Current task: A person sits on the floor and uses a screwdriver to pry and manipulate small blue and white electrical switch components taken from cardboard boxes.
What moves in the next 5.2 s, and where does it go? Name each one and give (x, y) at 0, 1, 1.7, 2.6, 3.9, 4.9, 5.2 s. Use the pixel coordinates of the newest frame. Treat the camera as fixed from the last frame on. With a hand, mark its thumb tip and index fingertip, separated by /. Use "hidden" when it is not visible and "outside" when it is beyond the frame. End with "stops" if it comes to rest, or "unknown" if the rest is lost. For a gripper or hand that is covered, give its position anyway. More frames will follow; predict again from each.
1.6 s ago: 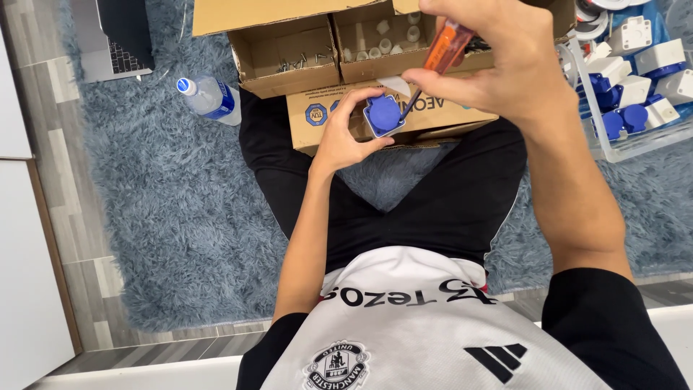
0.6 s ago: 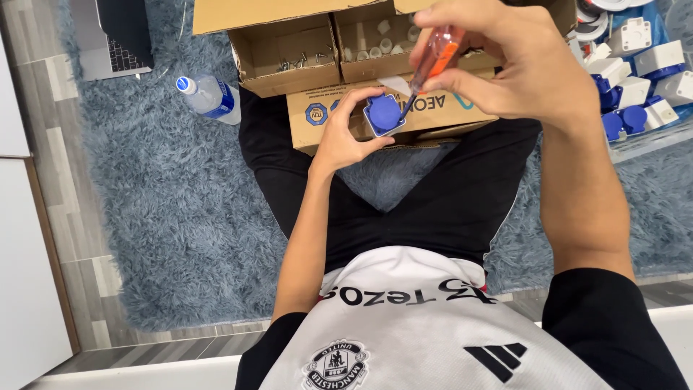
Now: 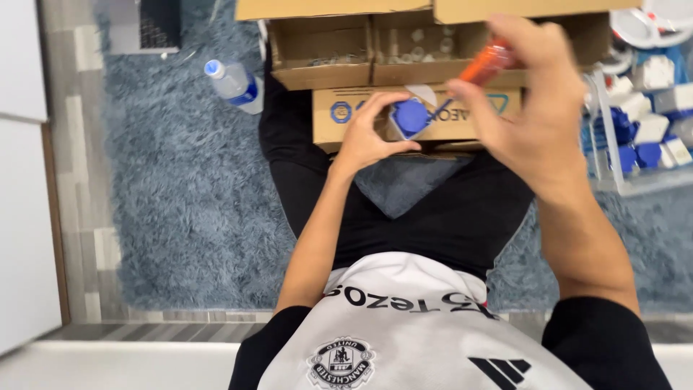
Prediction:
orange-handled screwdriver: (472, 76) (485, 81) (393, 25) (426, 42) (492, 131) (541, 140) (535, 116)
small metal screw: hidden hidden hidden (323, 36) (365, 115) (450, 176) (460, 155)
left hand: (422, 148)/(408, 98) (421, 146)/(409, 98) (424, 144)/(413, 96) (423, 143)/(411, 95) (365, 118)/(371, 109) (406, 141)/(421, 124) (407, 138)/(430, 112)
right hand: (450, 75)/(499, 25) (508, 57)/(549, 9) (418, 23)/(425, 0) (464, 44)/(483, 28) (543, 136)/(567, 127) (566, 120)/(621, 76) (550, 98)/(602, 50)

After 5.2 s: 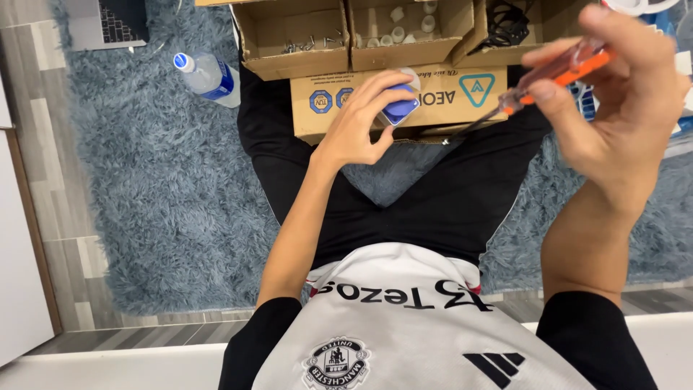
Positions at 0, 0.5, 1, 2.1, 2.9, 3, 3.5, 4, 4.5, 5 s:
orange-handled screwdriver: (522, 95) (515, 45) (484, 45) (466, 44) (472, 40) (473, 42) (476, 43) (469, 41) stops
small metal screw: (445, 142) (428, 103) (427, 101) (423, 103) (424, 102) stops
left hand: (391, 125)/(414, 96) (418, 132)/(400, 82) (408, 130)/(403, 83) stops
right hand: (538, 75)/(592, 18) (539, 21)/outside (497, 19)/(507, 22) (459, 48)/(482, 24) (432, 33)/(506, 21) (427, 35)/(510, 5) (486, 44)/(483, 19) (439, 37)/(497, 8) (452, 56)/(473, 13) (449, 49)/(482, 28)

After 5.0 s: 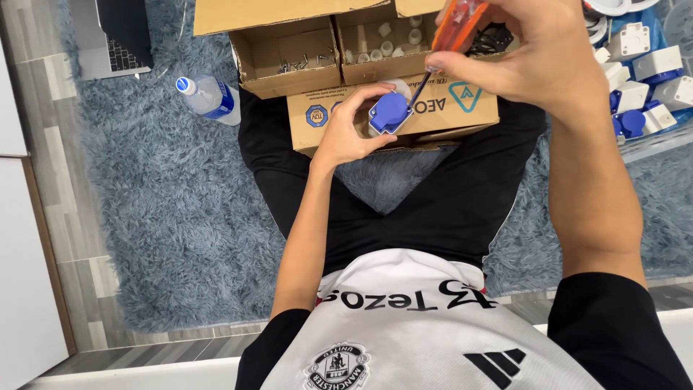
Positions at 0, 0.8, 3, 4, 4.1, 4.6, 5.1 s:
right hand: (425, 57)/(454, 36) (430, 55)/(453, 21) (406, 61)/(460, 8) (415, 61)/(461, 32) (407, 67)/(466, 32) (427, 61)/(441, 34) (428, 52)/(454, 5)

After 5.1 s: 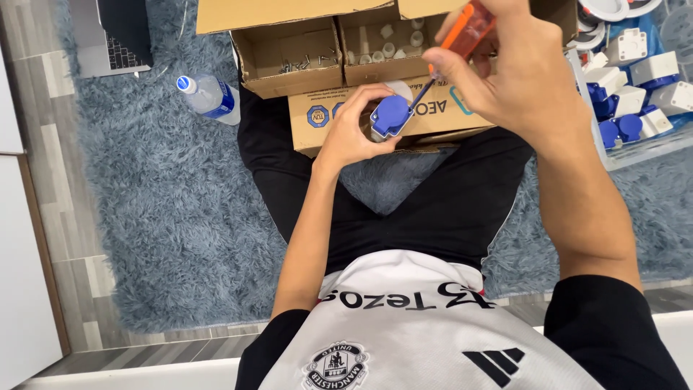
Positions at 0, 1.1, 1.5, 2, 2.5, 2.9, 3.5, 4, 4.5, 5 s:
orange-handled screwdriver: (448, 54) (346, 42) (352, 42) (353, 43) (462, 58) (486, 106) (507, 110) (510, 111) (505, 112) (524, 96)
small metal screw: hidden hidden hidden hidden (332, 47) (347, 93) (349, 108) (351, 114) (351, 116) (378, 133)
left hand: (402, 140)/(393, 94) (401, 138)/(392, 90) (401, 138)/(391, 92) (401, 138)/(390, 91) (378, 124)/(368, 93) (351, 106)/(344, 85) (344, 113)/(343, 105) (348, 122)/(346, 114) (349, 123)/(348, 116) (377, 136)/(377, 132)
right hand: (432, 51)/(460, 4) (345, 47)/(346, 26) (349, 49)/(351, 28) (352, 48)/(353, 28) (503, 59)/(551, 48) (534, 111)/(582, 94) (574, 110)/(614, 91) (578, 111)/(616, 90) (569, 114)/(608, 91) (575, 90)/(654, 37)

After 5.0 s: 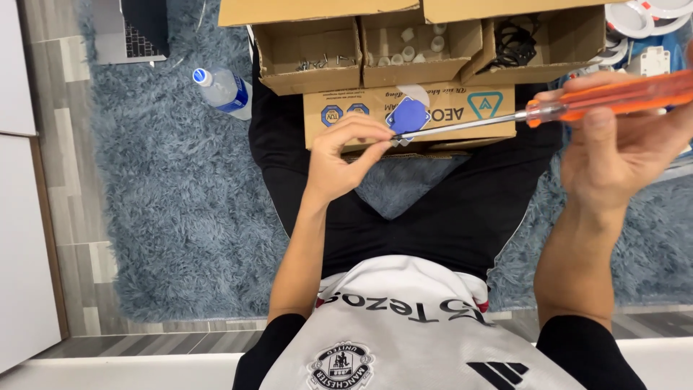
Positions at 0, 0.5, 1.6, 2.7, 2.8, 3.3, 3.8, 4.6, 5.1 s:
orange-handled screwdriver: (544, 109) (524, 95) (471, 78) (469, 72) (471, 73) (475, 77) (468, 81) (460, 79) (459, 88)
small metal screw: (392, 138) (430, 138) (427, 125) stops
left hand: (390, 141)/(391, 136) (399, 146)/(425, 118) (426, 158)/(417, 110) (424, 158)/(416, 111) (424, 157)/(416, 111) (424, 157)/(417, 110) (422, 152)/(416, 109) stops
right hand: (597, 106)/(686, 57) (542, 90)/(609, 34) (468, 84)/(502, 19) (463, 88)/(474, 57) (450, 87)/(478, 65) (429, 85)/(502, 27) (487, 85)/(483, 23) (433, 95)/(452, 22) (459, 102)/(456, 39)

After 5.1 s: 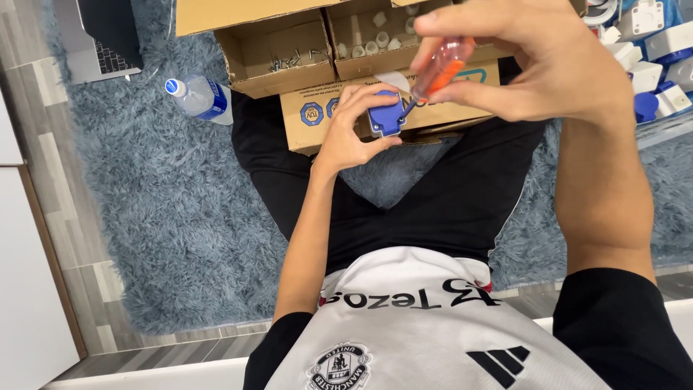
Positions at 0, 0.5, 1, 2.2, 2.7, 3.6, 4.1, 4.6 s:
orange-handled screwdriver: (430, 79) (434, 66) (435, 77) (440, 74) (441, 70) (429, 80) (430, 71) (431, 73)
right hand: (433, 92)/(418, 27) (391, 71)/(417, 8) (458, 81)/(421, 19) (456, 80)/(420, 15) (420, 88)/(434, 22) (419, 93)/(413, 36) (425, 82)/(414, 23) (421, 88)/(431, 18)

